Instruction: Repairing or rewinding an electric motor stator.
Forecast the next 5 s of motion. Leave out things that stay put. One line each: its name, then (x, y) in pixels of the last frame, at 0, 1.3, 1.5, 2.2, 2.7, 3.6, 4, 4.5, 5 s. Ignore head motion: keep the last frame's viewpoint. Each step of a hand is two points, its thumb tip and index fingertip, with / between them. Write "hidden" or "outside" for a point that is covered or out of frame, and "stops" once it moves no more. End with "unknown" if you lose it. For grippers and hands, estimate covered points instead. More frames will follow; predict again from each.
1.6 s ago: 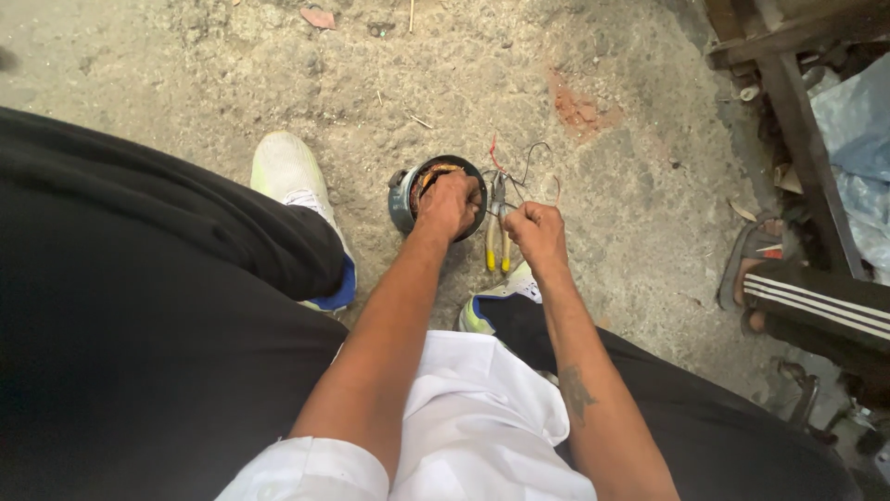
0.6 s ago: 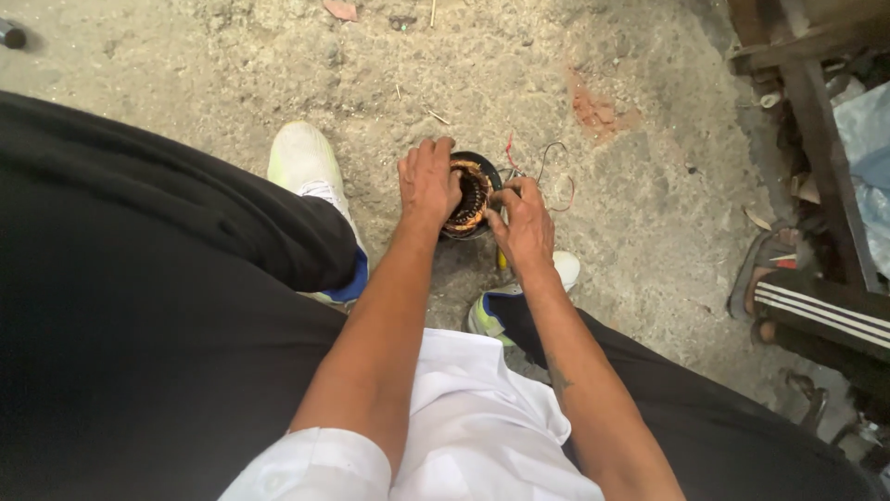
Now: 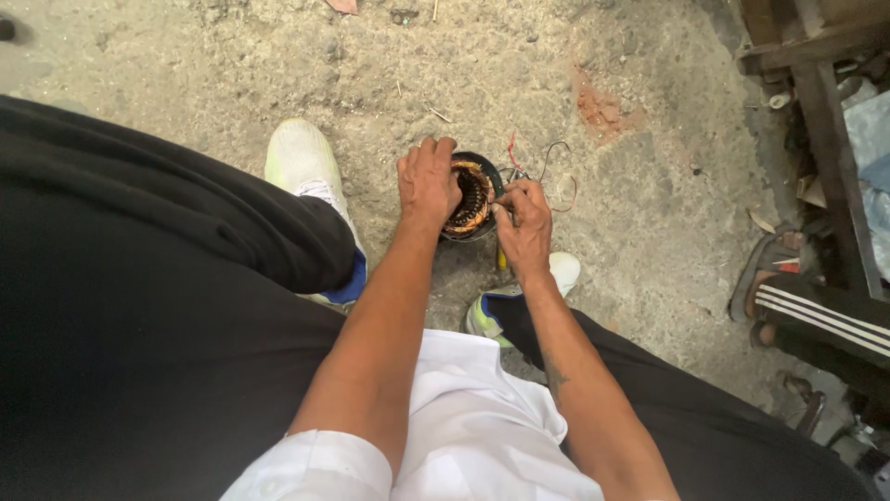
left hand: (449, 174)/(451, 148) (451, 176)/(451, 146) (452, 175)/(452, 147) (488, 201)/(499, 184) (483, 197)/(491, 186) (470, 184)/(467, 178) (468, 186)/(470, 176) (474, 203)/(486, 183) (473, 198)/(478, 194)
right hand: (496, 210)/(501, 204) (496, 205)/(495, 196) (498, 206)/(498, 196) (493, 209)/(499, 192) (493, 211)/(499, 193) (496, 192)/(503, 179) (485, 192)/(493, 181) (482, 215)/(485, 201) (490, 223)/(505, 189)

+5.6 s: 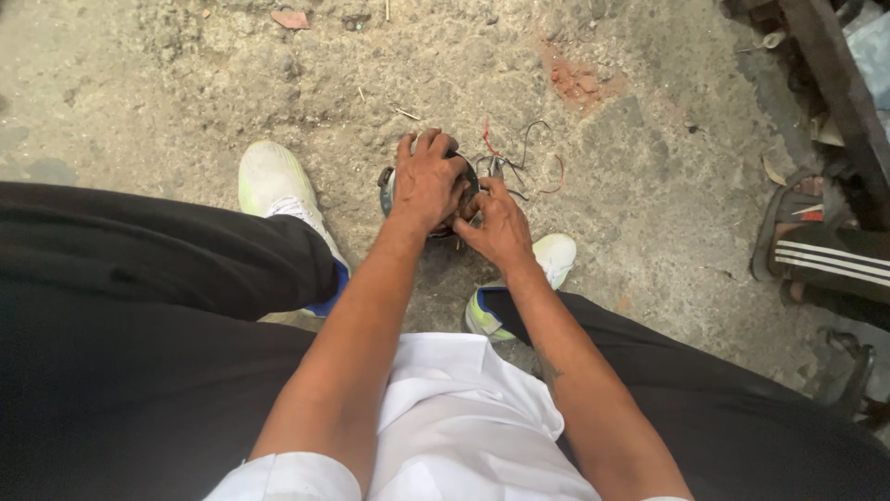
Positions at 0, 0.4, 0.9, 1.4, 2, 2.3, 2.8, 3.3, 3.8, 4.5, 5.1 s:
left hand: (463, 185)/(461, 170) (455, 174)/(460, 161) (448, 185)/(450, 170) (447, 193)/(445, 178) (449, 199)/(444, 187) (447, 199)/(444, 188) (449, 202)/(446, 183) stops
right hand: (458, 223)/(473, 213) (468, 210)/(477, 208) (481, 197)/(488, 193) (470, 199)/(470, 188) (472, 193)/(473, 186) (472, 192)/(473, 186) (470, 200)/(468, 188) (466, 197)/(465, 188) stops

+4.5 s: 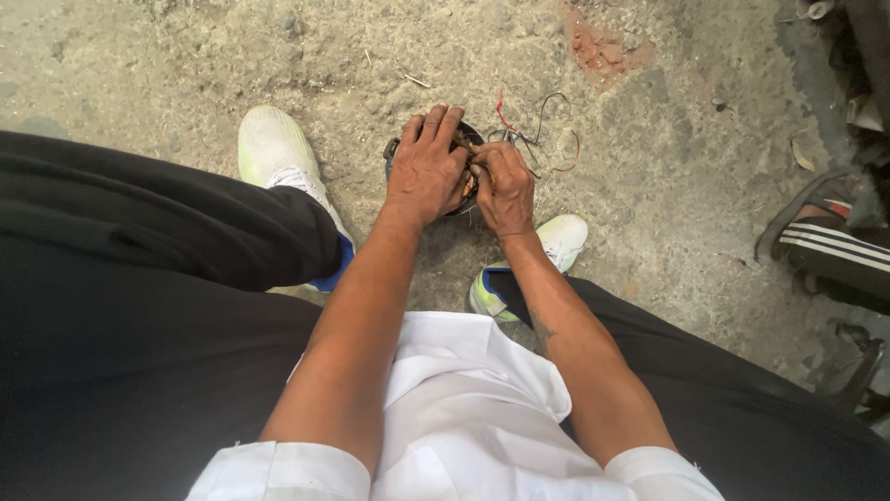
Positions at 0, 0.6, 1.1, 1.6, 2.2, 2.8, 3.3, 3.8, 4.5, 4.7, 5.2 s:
blue motor stator with copper windings: (437, 168) (437, 169) (436, 170) (435, 168) (433, 167) (436, 166) (439, 151) (444, 150) (438, 156) stops
left hand: (463, 172)/(458, 153) (464, 171)/(459, 155) (465, 170)/(459, 157) (461, 172)/(458, 155) (464, 175)/(468, 152) (458, 169)/(460, 165) (455, 170)/(465, 162) (431, 128)/(413, 85) (463, 125)/(462, 105) stops
right hand: (480, 168)/(480, 161) (480, 167)/(480, 159) (481, 167)/(481, 159) (481, 167)/(481, 158) (482, 185)/(484, 177) (483, 179)/(488, 170) (490, 161)/(492, 154) (485, 165)/(488, 160) (506, 168)/(504, 156) (492, 168)/(494, 157) (484, 161)/(493, 150)

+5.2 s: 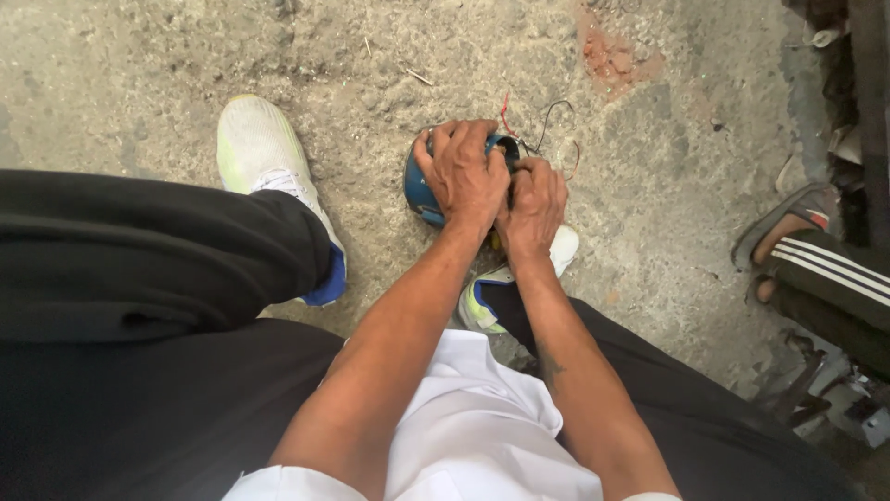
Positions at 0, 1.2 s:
right hand: (504, 187)/(515, 177) (510, 203)/(515, 195)

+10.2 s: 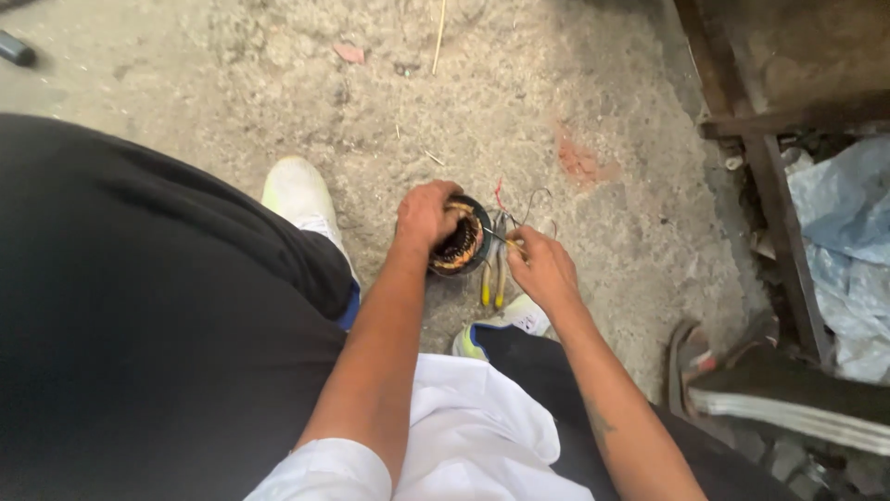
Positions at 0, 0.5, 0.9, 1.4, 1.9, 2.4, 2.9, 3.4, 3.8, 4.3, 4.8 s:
blue motor stator with copper windings: (452, 234) (444, 216) stops
yellow-handled screwdriver: (512, 242) (503, 237) (500, 231) (494, 225) (493, 217) (495, 228) (491, 225) (490, 227) (495, 224) (494, 224) (488, 215)
left hand: (460, 212)/(458, 189) (457, 189)/(460, 183) (453, 182)/(457, 180) (455, 174)/(460, 175) (456, 176)/(459, 174) (454, 175)/(457, 173) (464, 194)/(458, 176) (461, 187)/(457, 174) (451, 175)/(456, 176) stops
right hand: (515, 249)/(512, 236) (499, 240)/(499, 226) (498, 235)/(497, 222) (494, 230)/(494, 220) (498, 228)/(490, 220) (490, 232)/(488, 219) (486, 230)/(486, 220) (487, 232)/(485, 220) (490, 228)/(489, 216) (489, 229)/(487, 216) (495, 221)/(488, 215)

